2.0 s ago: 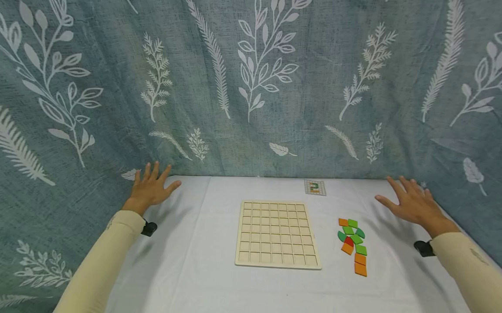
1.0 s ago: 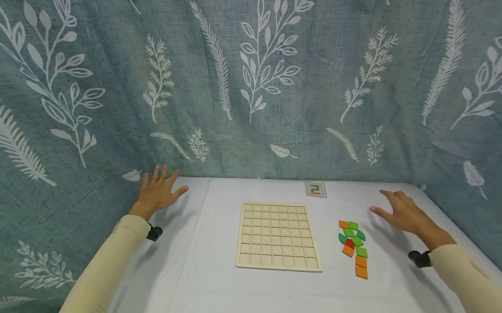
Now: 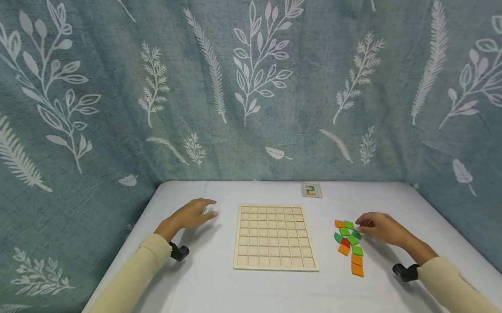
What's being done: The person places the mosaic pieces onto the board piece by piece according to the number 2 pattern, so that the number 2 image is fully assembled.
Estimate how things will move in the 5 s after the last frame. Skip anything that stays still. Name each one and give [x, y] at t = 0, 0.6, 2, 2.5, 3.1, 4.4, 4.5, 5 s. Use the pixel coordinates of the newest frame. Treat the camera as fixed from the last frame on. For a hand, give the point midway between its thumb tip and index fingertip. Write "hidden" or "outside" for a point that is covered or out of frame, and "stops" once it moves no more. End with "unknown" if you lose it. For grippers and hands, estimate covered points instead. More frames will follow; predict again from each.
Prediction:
dark green quarter-circle tile: [356, 234] [356, 234] [357, 231] [342, 221] [320, 214] [290, 209] [288, 209] [282, 210]
left hand: [224, 207] [244, 222] [247, 230] [246, 230] unknown
right hand: [358, 225] [355, 231] [356, 230] [341, 221] [321, 213] [293, 208] [291, 207] [286, 209]

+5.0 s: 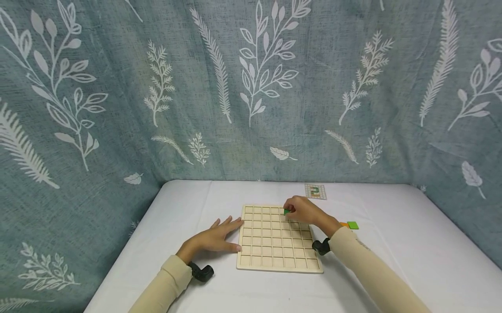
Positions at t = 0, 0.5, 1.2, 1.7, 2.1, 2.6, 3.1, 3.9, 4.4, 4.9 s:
right hand: [290, 210] [287, 213] [286, 215] [286, 216] [288, 216] [289, 216] [302, 211] [344, 214] [353, 220] [353, 224]

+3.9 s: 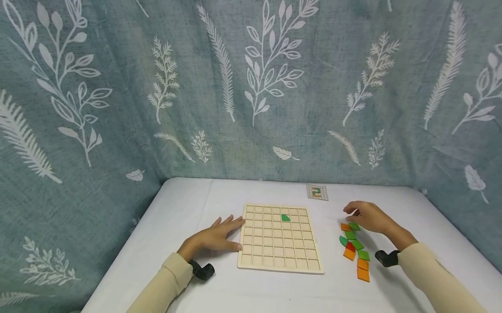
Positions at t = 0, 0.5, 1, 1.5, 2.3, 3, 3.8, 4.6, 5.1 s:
light green square tile: [355, 227] [355, 227] [355, 226] [355, 223] [323, 209] [293, 209] [282, 211] [277, 213] [277, 215]
right hand: [346, 215] [354, 222] [354, 225] [354, 223] [324, 210] [296, 209] [284, 210] [280, 212] [279, 213]

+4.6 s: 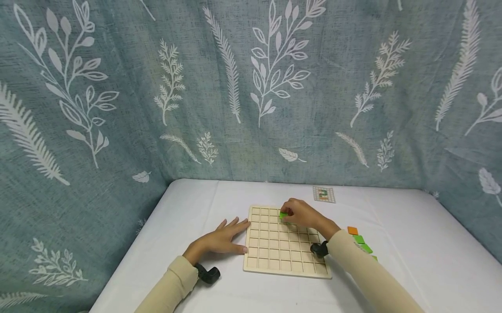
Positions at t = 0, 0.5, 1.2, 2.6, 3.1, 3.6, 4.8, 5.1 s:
right hand: [286, 215] [285, 216] [285, 218] [287, 213] [305, 209] [325, 213] [353, 228] [354, 229]

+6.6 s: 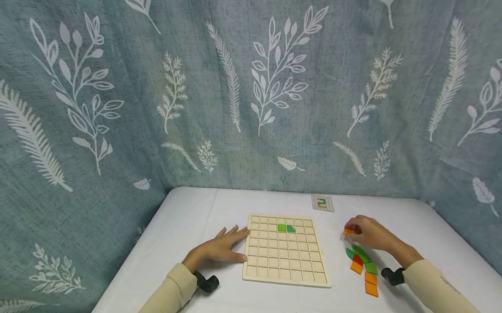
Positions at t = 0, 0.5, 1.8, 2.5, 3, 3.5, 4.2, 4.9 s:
orange square tile: [348, 231] [334, 225] [285, 217] [275, 221] [273, 225] stops
right hand: [347, 232] [335, 225] [287, 217] [278, 221] [275, 223] [276, 224] [276, 225] [279, 220]

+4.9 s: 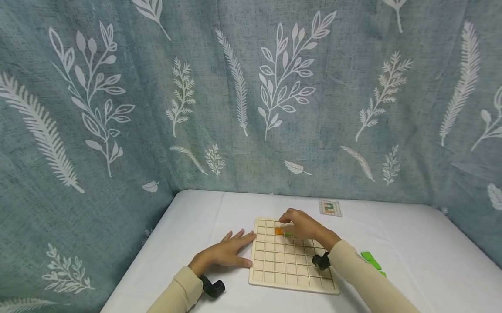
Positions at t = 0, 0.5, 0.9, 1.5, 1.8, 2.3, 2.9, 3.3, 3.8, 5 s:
light green square tile: [366, 256] [366, 256] [366, 256] [366, 256] [366, 256] [366, 256] [367, 257] [368, 256] [367, 255] [339, 236]
right hand: [285, 224] [300, 223] [316, 227] [338, 237] [347, 244] [364, 249] [368, 254] [367, 253] [368, 254] [339, 235]

